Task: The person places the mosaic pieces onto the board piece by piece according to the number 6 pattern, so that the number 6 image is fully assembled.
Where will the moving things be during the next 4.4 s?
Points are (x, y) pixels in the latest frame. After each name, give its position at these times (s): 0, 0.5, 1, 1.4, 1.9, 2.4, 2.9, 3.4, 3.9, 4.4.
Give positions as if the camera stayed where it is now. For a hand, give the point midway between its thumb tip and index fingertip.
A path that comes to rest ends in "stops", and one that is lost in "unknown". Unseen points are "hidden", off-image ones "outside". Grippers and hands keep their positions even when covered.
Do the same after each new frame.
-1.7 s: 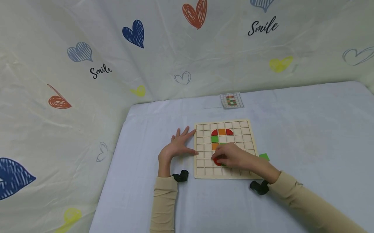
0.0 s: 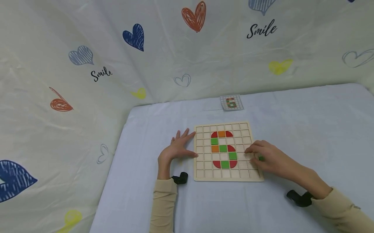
green square mosaic piece: (262, 159) (263, 159) (263, 160) (263, 157) (260, 154) (254, 154) (247, 153) (239, 153) (231, 153) (221, 156)
right hand: (254, 158) (266, 161) (267, 163) (264, 160) (264, 157) (259, 156) (251, 155) (244, 155) (235, 156) (225, 158)

